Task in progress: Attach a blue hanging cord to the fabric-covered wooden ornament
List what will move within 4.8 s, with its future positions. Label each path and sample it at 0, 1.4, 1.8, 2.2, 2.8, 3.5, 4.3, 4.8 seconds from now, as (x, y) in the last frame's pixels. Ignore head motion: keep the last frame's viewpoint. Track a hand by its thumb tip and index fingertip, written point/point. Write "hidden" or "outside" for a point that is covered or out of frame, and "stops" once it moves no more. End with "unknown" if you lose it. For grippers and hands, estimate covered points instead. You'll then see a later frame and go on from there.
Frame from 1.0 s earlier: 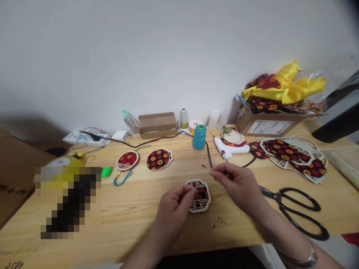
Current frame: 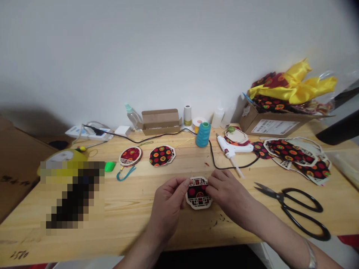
thin blue cord: (197, 182) (199, 166) (199, 168) (199, 167) (202, 169) (205, 170) (207, 169) (208, 172)
left hand: (190, 181)/(193, 184) (201, 164)/(208, 165) (201, 165)/(206, 165) (202, 166)/(206, 165) (202, 168)/(206, 165) (207, 171)/(209, 174) (209, 172)/(211, 180) (211, 175)/(213, 181)
right hand: (210, 190)/(209, 194) (207, 171)/(203, 176) (206, 174)/(200, 178) (206, 174)/(202, 180) (212, 171)/(207, 172) (209, 170)/(209, 173) (214, 163)/(208, 163) (208, 171)/(211, 177)

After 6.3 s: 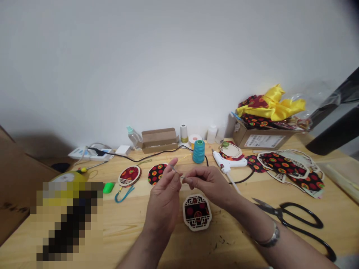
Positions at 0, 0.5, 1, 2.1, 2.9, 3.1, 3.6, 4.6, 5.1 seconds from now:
thin blue cord: (179, 175) (181, 167) (183, 168) (180, 190) (190, 190) (189, 191) (178, 206) (195, 197) (191, 196)
left hand: (179, 174)/(181, 171) (161, 172)/(162, 177) (160, 188)/(156, 199) (178, 188)/(181, 195) (172, 193)/(172, 196) (170, 195)/(170, 197) (135, 199)/(128, 185) (192, 204)/(197, 209) (193, 198)/(194, 198)
right hand: (186, 179)/(185, 186) (198, 157)/(197, 163) (208, 116)/(204, 120) (193, 192)/(187, 196) (210, 179)/(209, 183) (210, 181)/(209, 185) (196, 194)/(194, 201) (205, 190)/(201, 192) (292, 224)/(285, 213)

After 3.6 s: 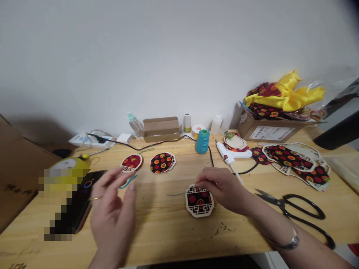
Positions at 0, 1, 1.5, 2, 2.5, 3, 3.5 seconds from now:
black scissors: (290, 209) (290, 209) (288, 208) (289, 209) (252, 211) (224, 209) (220, 204)
thin blue cord: (181, 194) (198, 186) (194, 185) (193, 185) (194, 185) (195, 188) (196, 189)
left hand: (138, 185)/(130, 171) (195, 192)/(200, 197) (196, 186)/(197, 187) (192, 186)/(195, 184) (194, 187)/(197, 186) (197, 191)/(203, 187) (198, 192)/(204, 188)
right hand: (199, 183)/(198, 189) (209, 179)/(204, 181) (293, 214)/(285, 204) (297, 216)/(287, 203) (243, 220)/(253, 219) (215, 224)/(228, 216) (211, 218)/(218, 213)

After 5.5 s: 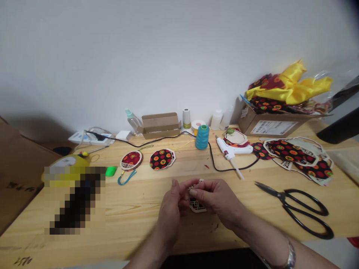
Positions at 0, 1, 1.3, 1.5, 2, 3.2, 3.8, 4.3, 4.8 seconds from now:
thin blue cord: (188, 190) (193, 190) (187, 184) (186, 184) (185, 183) (180, 178) (189, 174) (194, 173) (192, 173)
right hand: (191, 191)/(191, 198) (195, 186)/(195, 195) (204, 161)/(202, 163) (204, 160)/(201, 164) (204, 155)/(203, 159) outside (205, 178)/(210, 183) (203, 184)/(204, 193) (201, 187)/(202, 197)

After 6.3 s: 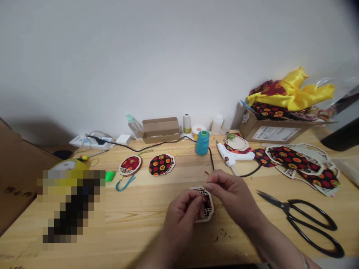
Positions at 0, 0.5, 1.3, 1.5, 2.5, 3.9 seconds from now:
thin blue cord: (203, 192) (211, 176) (198, 196) (195, 191) stops
left hand: (202, 197)/(207, 204) (184, 188)/(186, 174) (201, 198)/(207, 206) (197, 193)/(202, 201) (195, 190)/(199, 194) (196, 191)/(199, 195)
right hand: (205, 184)/(209, 190) (229, 163)/(230, 167) (210, 224)/(208, 236) (207, 241)/(208, 255) (197, 267)/outside (298, 215)/(293, 205)

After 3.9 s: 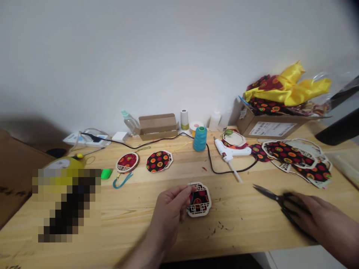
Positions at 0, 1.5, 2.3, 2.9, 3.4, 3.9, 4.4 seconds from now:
black scissors: (288, 205) (221, 209) (221, 207) (303, 213) (296, 206) stops
thin blue cord: (192, 185) (192, 189) (193, 189) (178, 183) (186, 191) (192, 194) (198, 182)
left hand: (193, 187)/(196, 190) (196, 192)/(203, 191) (197, 192)/(203, 195) (174, 176)/(185, 179) (170, 177)/(196, 179) (190, 190)/(198, 188) (185, 191)/(187, 193)
right hand: (291, 207)/(286, 197) (216, 222)/(217, 215) (216, 217)/(219, 222) (300, 216)/(295, 212) (202, 203)/(196, 194) (194, 191)/(196, 198) (213, 176)/(212, 180)

